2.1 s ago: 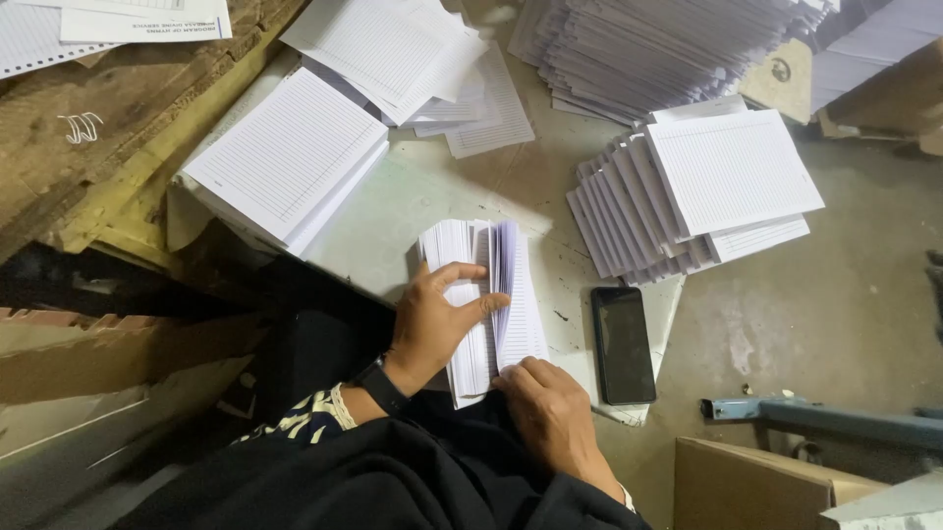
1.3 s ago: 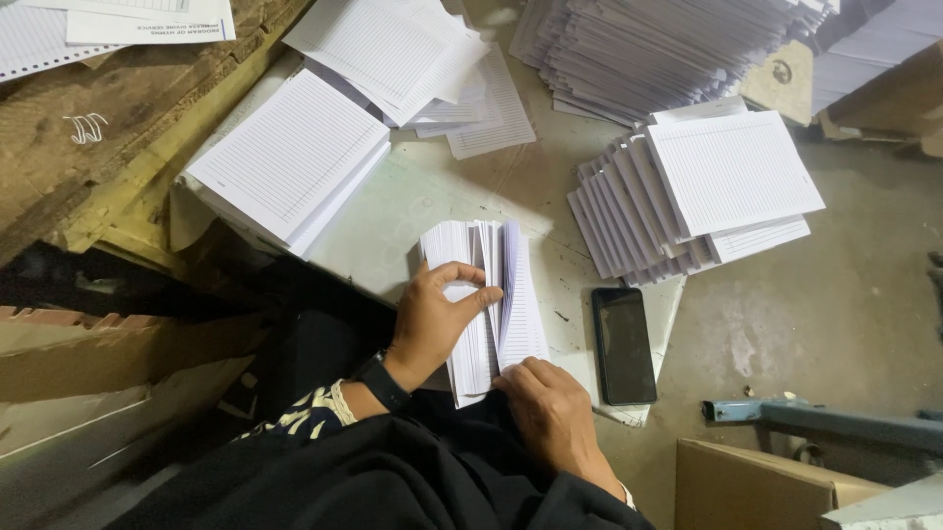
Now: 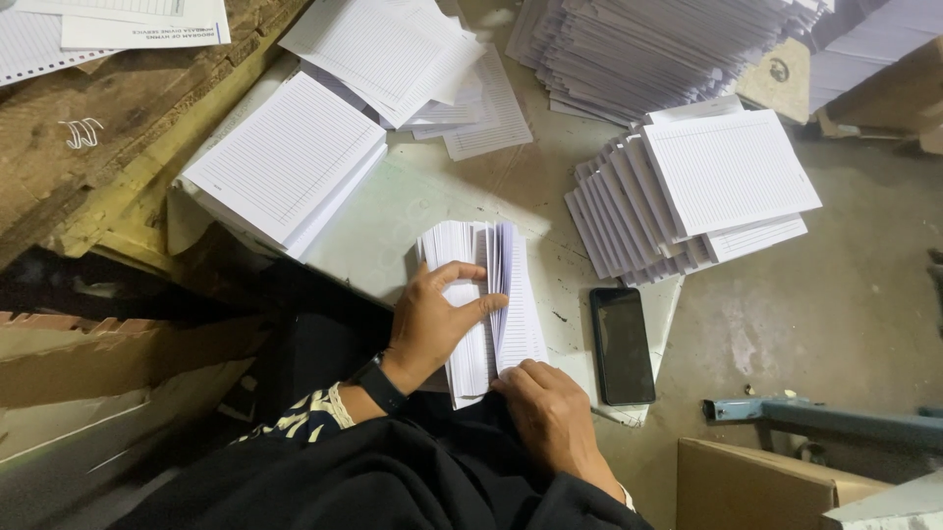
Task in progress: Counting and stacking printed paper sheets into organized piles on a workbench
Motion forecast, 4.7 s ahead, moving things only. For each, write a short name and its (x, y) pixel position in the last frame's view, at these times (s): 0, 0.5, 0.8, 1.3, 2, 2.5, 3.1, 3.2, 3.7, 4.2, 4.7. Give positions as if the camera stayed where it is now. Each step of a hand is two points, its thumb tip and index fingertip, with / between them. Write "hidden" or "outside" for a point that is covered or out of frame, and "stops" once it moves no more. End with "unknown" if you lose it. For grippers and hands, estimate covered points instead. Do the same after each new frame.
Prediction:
thin bundle of lined sheets: (486, 302) (486, 302) (486, 302) (504, 300) (525, 285) (523, 310) (527, 302) (521, 294) (488, 269) (735, 203) (750, 165)
left hand: (504, 301)/(484, 278) (499, 297)/(481, 282) (486, 287)/(475, 289) (499, 307)/(481, 243) (459, 274)/(470, 254) (487, 304)/(474, 267) (483, 307)/(478, 267) (482, 297)/(476, 264) (467, 269)/(462, 250) (477, 303)/(474, 287) (412, 306)/(405, 292)
right hand: (507, 382)/(504, 392) (509, 381)/(503, 390) (498, 381)/(521, 397) (513, 313)/(499, 300) (545, 303)/(551, 274) (520, 314)/(540, 297) (513, 313)/(529, 296) (513, 309)/(530, 288) (537, 334)/(544, 314) (764, 272)/(765, 252) (793, 203)/(794, 201)

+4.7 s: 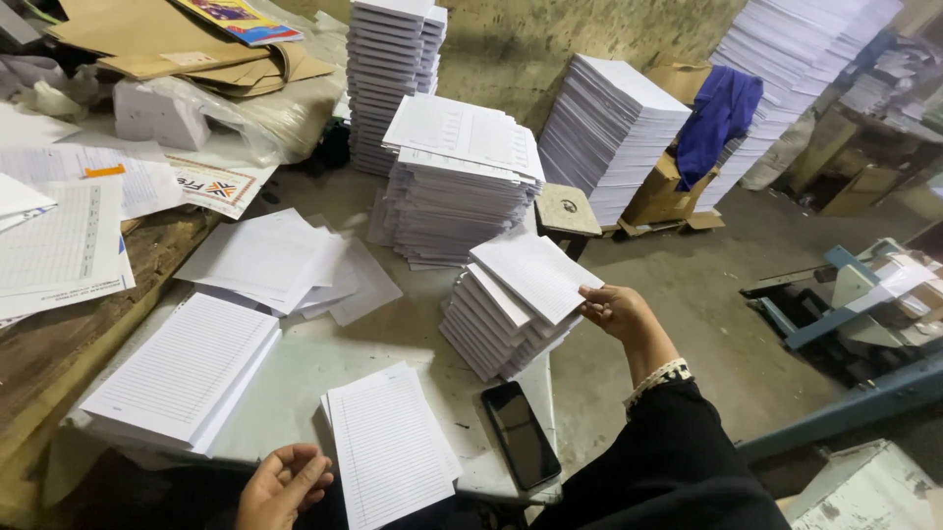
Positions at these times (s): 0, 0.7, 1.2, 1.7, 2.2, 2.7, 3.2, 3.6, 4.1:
thick stack of lined sheets: (390, 445) (390, 445) (395, 443) (390, 472) (409, 489) (399, 417) (403, 422) stops
left hand: (326, 462)/(318, 453) (335, 471)/(333, 466) (376, 490)/(374, 489) outside/(406, 511) (343, 474)/(357, 505) (357, 432)/(340, 405) (376, 432)/(340, 403) (375, 430)/(342, 409) (372, 446)/(348, 421)
right hand: (583, 291)/(585, 290) (598, 286)/(592, 305) (472, 523)/(471, 528) (425, 501)/(420, 495) (439, 478)/(440, 469) (423, 433)/(441, 383) (426, 437)/(450, 403) (423, 435)/(448, 402) (423, 442)/(439, 417)

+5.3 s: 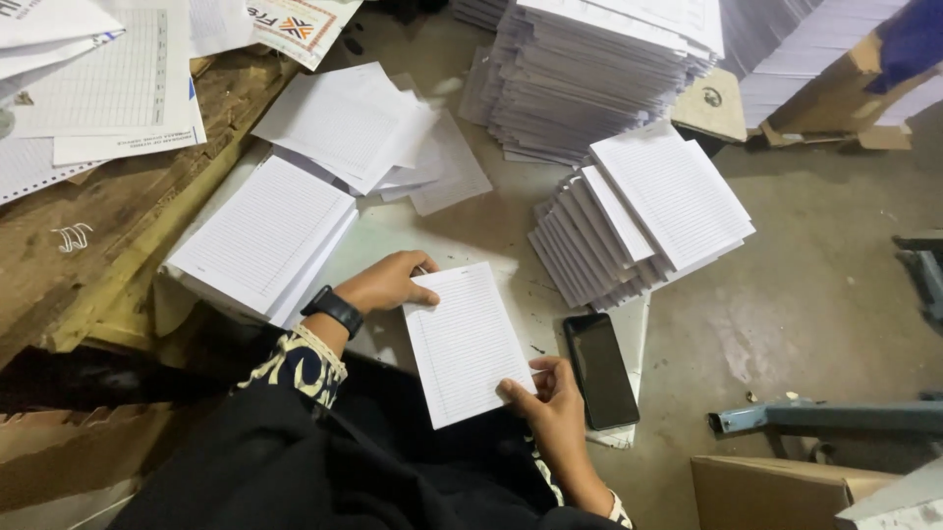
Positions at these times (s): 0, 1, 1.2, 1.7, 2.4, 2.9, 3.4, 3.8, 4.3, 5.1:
thick stack of lined sheets: (467, 343) (459, 336) stops
left hand: (436, 302)/(436, 281) (466, 322)/(468, 323) (467, 324)/(467, 316) (471, 325)/(468, 325) (463, 327)/(468, 323) (467, 324)/(461, 324) stops
right hand: (504, 383)/(529, 369) (492, 385)/(522, 382) (492, 385)/(526, 400) (495, 312)/(504, 287) (473, 308)/(447, 296) (510, 372)/(521, 352) (508, 390)/(525, 405) (511, 390)/(530, 407) (509, 389)/(529, 405) (505, 378)/(527, 406)

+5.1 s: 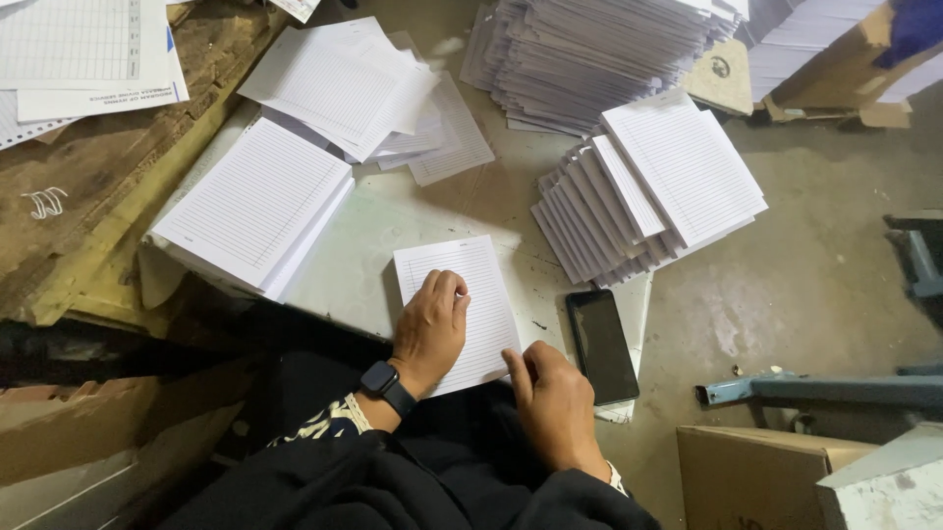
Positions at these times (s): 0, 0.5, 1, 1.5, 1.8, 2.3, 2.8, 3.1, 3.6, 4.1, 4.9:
left hand: (465, 296)/(462, 295) (463, 298)/(462, 286) (463, 284)/(457, 273) (477, 300)/(452, 277) (476, 300)/(451, 279) (490, 320)/(449, 277) (486, 317)/(448, 276) (483, 316)/(447, 280) (481, 313)/(442, 278) (482, 312)/(440, 283) (472, 307)/(467, 269)
right hand: (510, 354)/(531, 382) (498, 365)/(524, 376) (489, 379)/(515, 382) (508, 374)/(525, 383) (505, 373)/(524, 379) (503, 380)/(507, 387) (498, 381)/(509, 389) (497, 380)/(506, 388) (493, 378)/(515, 393) (497, 378)/(515, 389) (494, 373)/(510, 384)

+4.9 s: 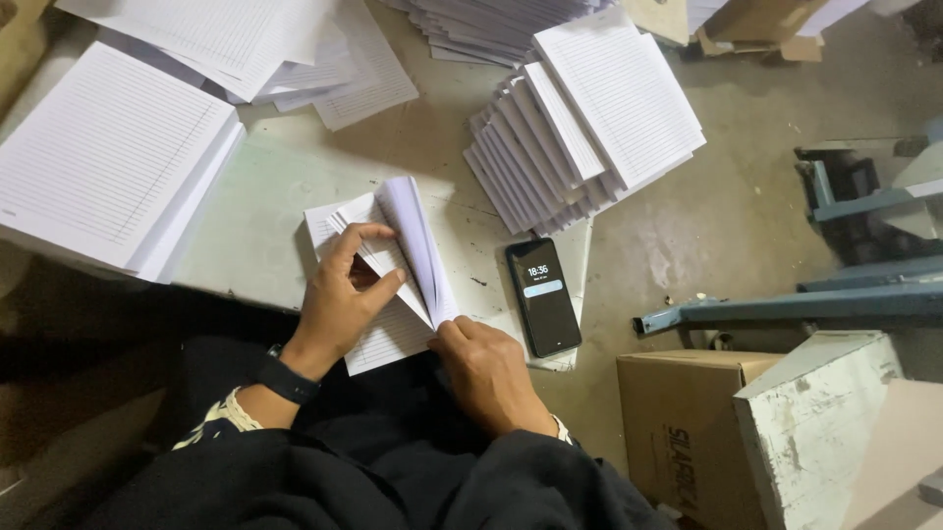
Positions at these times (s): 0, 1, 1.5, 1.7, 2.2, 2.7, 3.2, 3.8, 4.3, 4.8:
left hand: (400, 272)/(391, 229) (419, 276)/(389, 265) (390, 263)/(375, 259) (386, 263)/(356, 225) (417, 272)/(388, 261) (412, 268)/(382, 260) (376, 263)/(368, 207) (408, 266)/(380, 251) (406, 266)/(377, 249) (376, 262)/(378, 226)

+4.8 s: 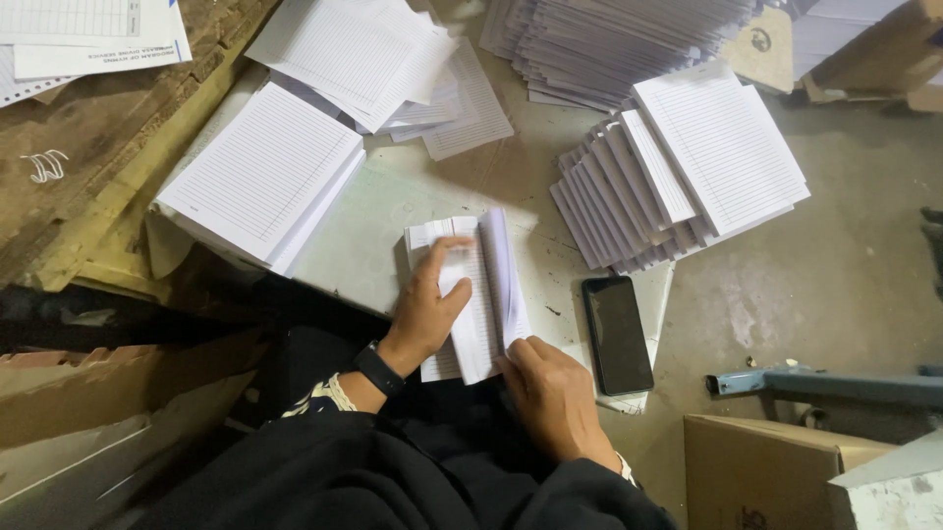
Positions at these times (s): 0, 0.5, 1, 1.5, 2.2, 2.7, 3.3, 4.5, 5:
left hand: (465, 279)/(471, 246) (498, 288)/(470, 274) (485, 281)/(468, 273) (479, 280)/(480, 268) (506, 283)/(475, 272) (499, 286)/(471, 277) (468, 279)/(450, 260) (477, 279)/(466, 275) (498, 285)/(476, 276)

